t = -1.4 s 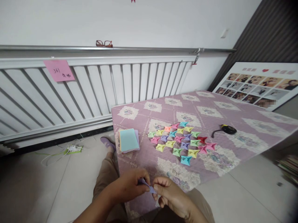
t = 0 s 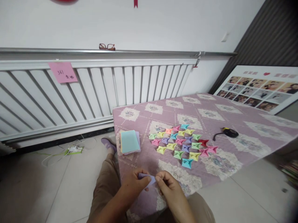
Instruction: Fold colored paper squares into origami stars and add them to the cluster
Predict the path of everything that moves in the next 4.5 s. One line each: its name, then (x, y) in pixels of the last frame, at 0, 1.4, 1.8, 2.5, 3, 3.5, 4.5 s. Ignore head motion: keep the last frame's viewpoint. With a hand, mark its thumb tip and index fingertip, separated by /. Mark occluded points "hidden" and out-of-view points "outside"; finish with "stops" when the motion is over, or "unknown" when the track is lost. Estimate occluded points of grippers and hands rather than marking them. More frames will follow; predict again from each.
folded lavender paper: (149, 180) (150, 184) (153, 185) (153, 189) (154, 184) (156, 188) (157, 189)
left hand: (150, 178)/(149, 180) (150, 179)/(146, 181) (150, 187)/(146, 190) (155, 190)/(151, 195) (155, 184)/(154, 190) (144, 178)/(144, 169) (144, 179)/(147, 182)
right hand: (155, 175)/(157, 184) (151, 180)/(153, 185) (157, 175)/(157, 182) (153, 177)/(155, 178) (152, 179)/(151, 181) (154, 181)/(155, 188) (154, 182)/(156, 190)

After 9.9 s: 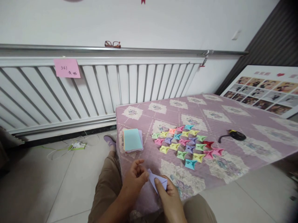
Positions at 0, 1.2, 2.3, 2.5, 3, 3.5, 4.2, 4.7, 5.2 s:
folded lavender paper: (157, 181) (149, 195) (149, 197) stops
left hand: (150, 173)/(146, 165) (150, 183)/(149, 188) (149, 184)/(145, 191) (149, 184)/(146, 192) (149, 183)/(147, 193) (151, 186)/(148, 195) (150, 185)/(148, 192) (149, 181)/(148, 190) (149, 181)/(146, 191)

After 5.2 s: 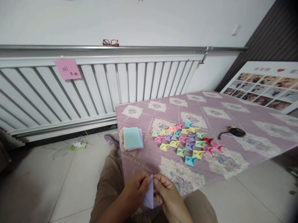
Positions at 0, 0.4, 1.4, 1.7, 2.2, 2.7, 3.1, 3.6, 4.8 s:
folded lavender paper: (149, 195) (150, 196) (146, 199) (146, 199) (150, 195) (149, 199) (153, 185) (153, 185) (147, 185)
left hand: (150, 178)/(146, 188) (149, 181)/(147, 190) (150, 179)/(149, 191) (150, 179)/(148, 191) (148, 177)/(146, 187) (150, 175)/(148, 183) (153, 180)/(151, 183) (149, 185)/(146, 187) (148, 179)/(147, 180)
right hand: (153, 178)/(151, 180) (151, 178)/(152, 184) (152, 180)/(152, 187) (151, 180)/(152, 188) (152, 177)/(153, 186) (150, 182)/(154, 191) (155, 175)/(157, 184) (159, 174)/(160, 183) (149, 177)/(152, 183)

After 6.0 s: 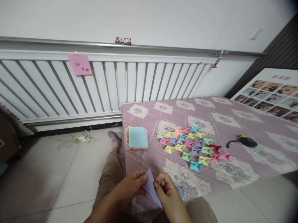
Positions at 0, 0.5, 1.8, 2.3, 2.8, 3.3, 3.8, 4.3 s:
folded lavender paper: (152, 188) (151, 189) (153, 183) (151, 181) (155, 182) (158, 181) (153, 178) (154, 178)
left hand: (150, 175)/(151, 181) (149, 172)/(150, 180) (146, 185)/(145, 183) (154, 177)/(152, 180) (158, 188)/(156, 191) (157, 192)/(153, 195) (154, 173)/(150, 178) (153, 175)/(151, 171)
right hand: (152, 181)/(157, 184) (155, 189)/(149, 193) (156, 180)/(160, 188) (155, 178)/(159, 179) (157, 172)/(158, 181) (161, 171)/(162, 181) (158, 176)/(159, 174) (159, 176)/(161, 182)

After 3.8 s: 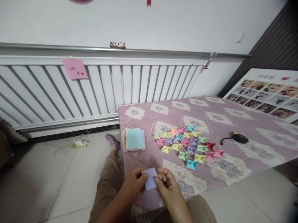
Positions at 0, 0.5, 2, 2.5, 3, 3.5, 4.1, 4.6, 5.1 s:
left hand: (151, 173)/(147, 179) (150, 175)/(148, 172) (145, 170)/(146, 173) (144, 173)/(144, 174) (145, 180)/(150, 175) (142, 180)/(146, 172) (139, 178)/(144, 171) (145, 171)/(145, 168) (146, 174)/(145, 169)
right hand: (155, 176)/(155, 174) (155, 176)/(158, 182) (156, 175)/(153, 176) (155, 177)/(152, 176) (157, 181)/(151, 177) (154, 185)/(149, 177) (156, 184)/(152, 178) (156, 175)/(155, 171) (156, 176)/(154, 171)

